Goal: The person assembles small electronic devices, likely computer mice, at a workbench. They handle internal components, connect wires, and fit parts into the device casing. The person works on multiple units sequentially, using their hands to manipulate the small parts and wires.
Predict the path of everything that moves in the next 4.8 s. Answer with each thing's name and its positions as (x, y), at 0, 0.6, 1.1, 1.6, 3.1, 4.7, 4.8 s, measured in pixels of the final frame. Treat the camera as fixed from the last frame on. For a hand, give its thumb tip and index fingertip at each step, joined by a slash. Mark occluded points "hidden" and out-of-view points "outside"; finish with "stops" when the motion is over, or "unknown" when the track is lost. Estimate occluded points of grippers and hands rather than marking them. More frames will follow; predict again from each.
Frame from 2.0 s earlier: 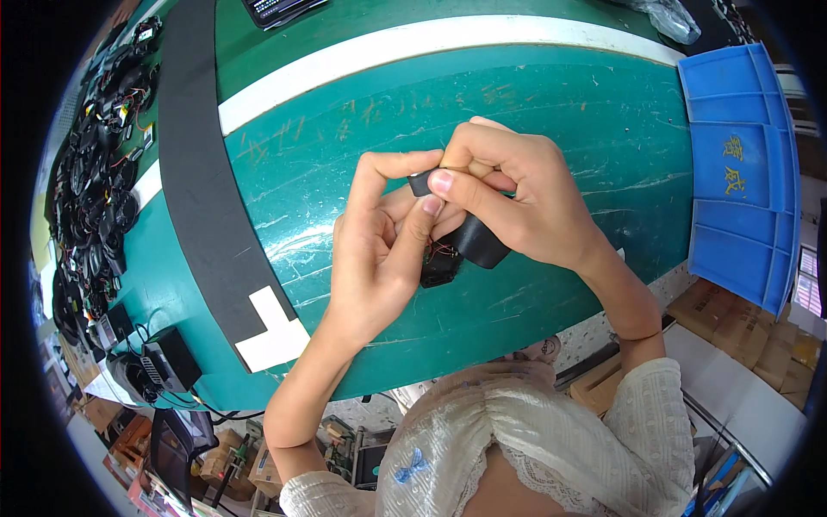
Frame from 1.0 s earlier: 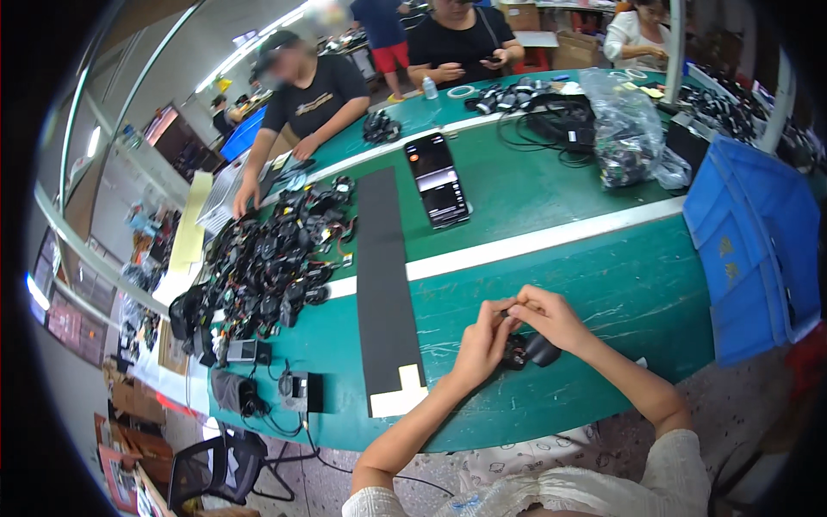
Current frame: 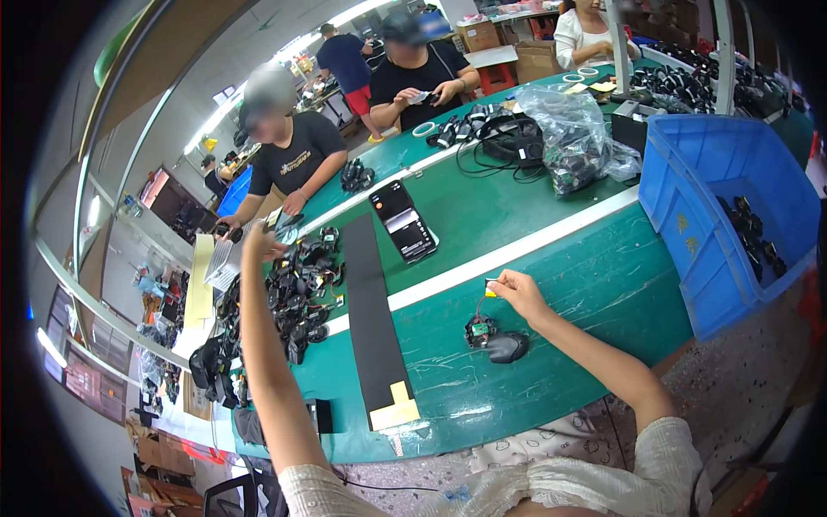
small yellow and silver battery with black pad: (491, 288) (494, 288) (485, 287) (491, 284) (479, 322) stops
left hand: (274, 229)/(273, 224) (231, 212)/(221, 187) (233, 224)/(231, 214) (452, 315)/(445, 300) (486, 333)/(474, 318) (475, 324)/(472, 320) (478, 326)/(476, 324)
right hand: (489, 282)/(494, 289) (492, 282)/(498, 292) (487, 284)/(484, 288) (497, 289)/(490, 282) (478, 328)/(484, 316) (482, 320)/(481, 313) (481, 321)/(481, 313)

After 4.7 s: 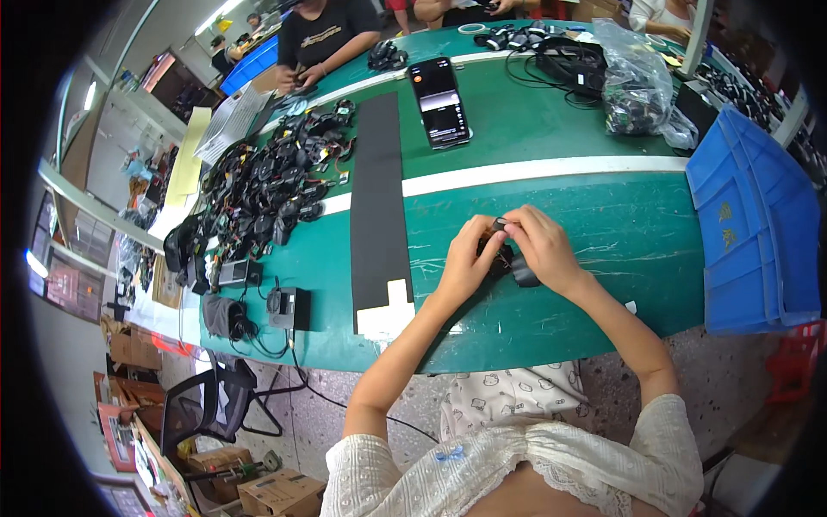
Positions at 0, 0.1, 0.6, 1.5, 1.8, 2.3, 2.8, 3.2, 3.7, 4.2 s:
black device casing with green circuit board: (500, 262) (500, 262) (500, 262) (479, 252) (472, 248) (473, 232) (495, 225) (496, 217) (482, 222) (505, 206)
rounded black device cover: (525, 271) (525, 271) (525, 271) (525, 271) (525, 271) (525, 271) (518, 249) hidden hidden hidden
small yellow and silver battery with black pad: (499, 225) (498, 227) (502, 230) (504, 226) (510, 222) (508, 212) (508, 205) (512, 205) (486, 232) (509, 214)
left hand: (499, 231)/(496, 227) (500, 235)/(498, 232) (494, 237)/(489, 230) (500, 236)/(497, 232) (496, 241)/(491, 211) (476, 223)/(469, 208) (492, 250)/(485, 199) (501, 242)/(472, 212) (492, 249)/(453, 249) (507, 249)/(486, 204)
right hand: (511, 229)/(511, 220) (509, 230)/(510, 221) (509, 238)/(507, 227) (511, 240)/(499, 219) (516, 229)/(514, 216) (516, 212)/(505, 212) (516, 214)/(510, 211) (519, 214)/(513, 219) (495, 244)/(493, 247) (513, 218)/(508, 224)

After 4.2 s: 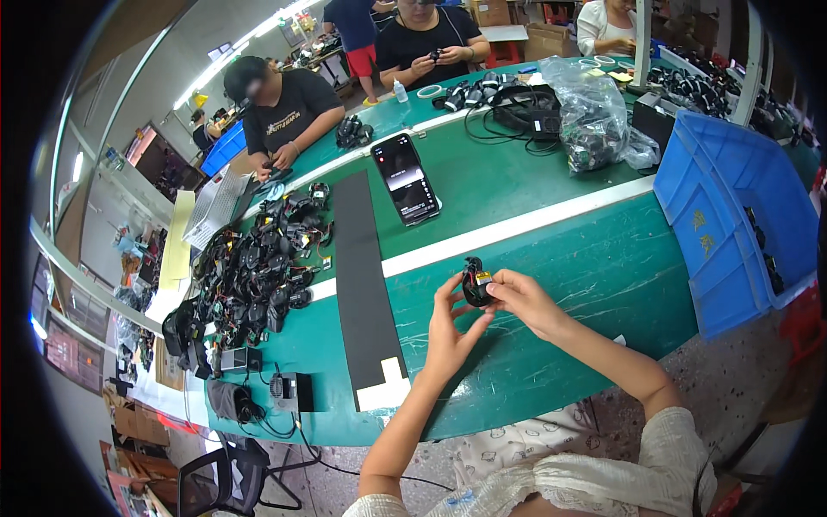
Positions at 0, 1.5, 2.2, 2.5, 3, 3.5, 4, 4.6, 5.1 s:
black device casing with green circuit board: (474, 282) (472, 312) (477, 313) (486, 317) (493, 313) (501, 308) (468, 304) (475, 303) (480, 308)
rounded black device cover: hidden (511, 322) (515, 315) (512, 312) (479, 298) (464, 284) (426, 283) (430, 284) (445, 310)
left hand: (488, 315)/(460, 276) (476, 328)/(470, 294) (485, 332)/(474, 290) (491, 333)/(486, 294) (517, 339)/(515, 302) (479, 296)/(499, 285) (445, 288)/(467, 276) (471, 307)/(470, 272) (479, 330)/(482, 305)
right hand: (489, 285)/(485, 291) (492, 287)/(488, 296) (499, 282)/(497, 292) (503, 277)/(501, 289) (501, 276)/(499, 286) (506, 273)/(506, 277) (496, 279)/(493, 267) (497, 281)/(501, 262) (480, 330)/(476, 289)

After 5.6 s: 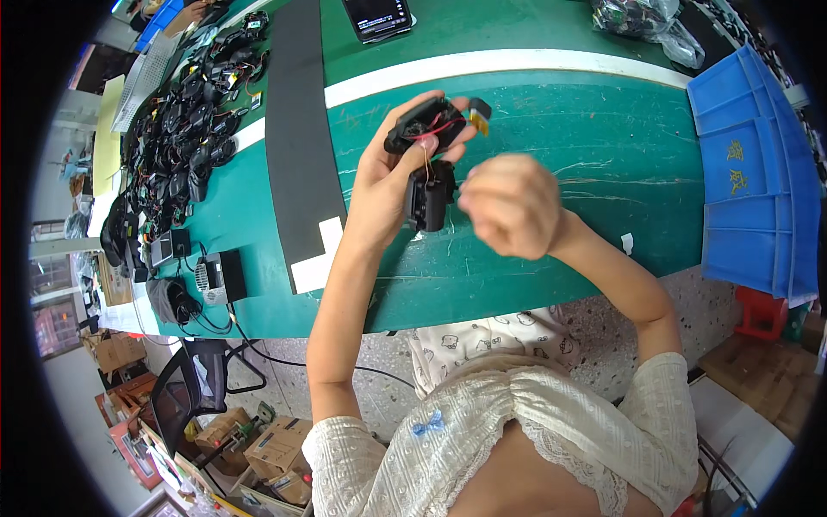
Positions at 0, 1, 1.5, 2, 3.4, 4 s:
black device casing with green circuit board: (425, 125) (443, 138) (454, 142) (459, 161) (467, 171) (467, 167)
rounded black device cover: (430, 195) (441, 203) (433, 194) (440, 191) (451, 194) (447, 194)
small yellow and silver battery with black pad: (479, 115) (488, 126) (486, 122) (467, 140) (475, 145) (476, 149)
left hand: (430, 136)/(432, 92) (442, 139)/(453, 136) (438, 146)/(471, 146) (447, 158)/(471, 158) (458, 155)/(484, 163) (455, 156)/(478, 164)
right hand: (469, 210)/(463, 196) (494, 117)/(484, 125) (483, 139)/(486, 110) (475, 152)/(474, 130) (476, 149)/(479, 139) (467, 157)/(473, 141)

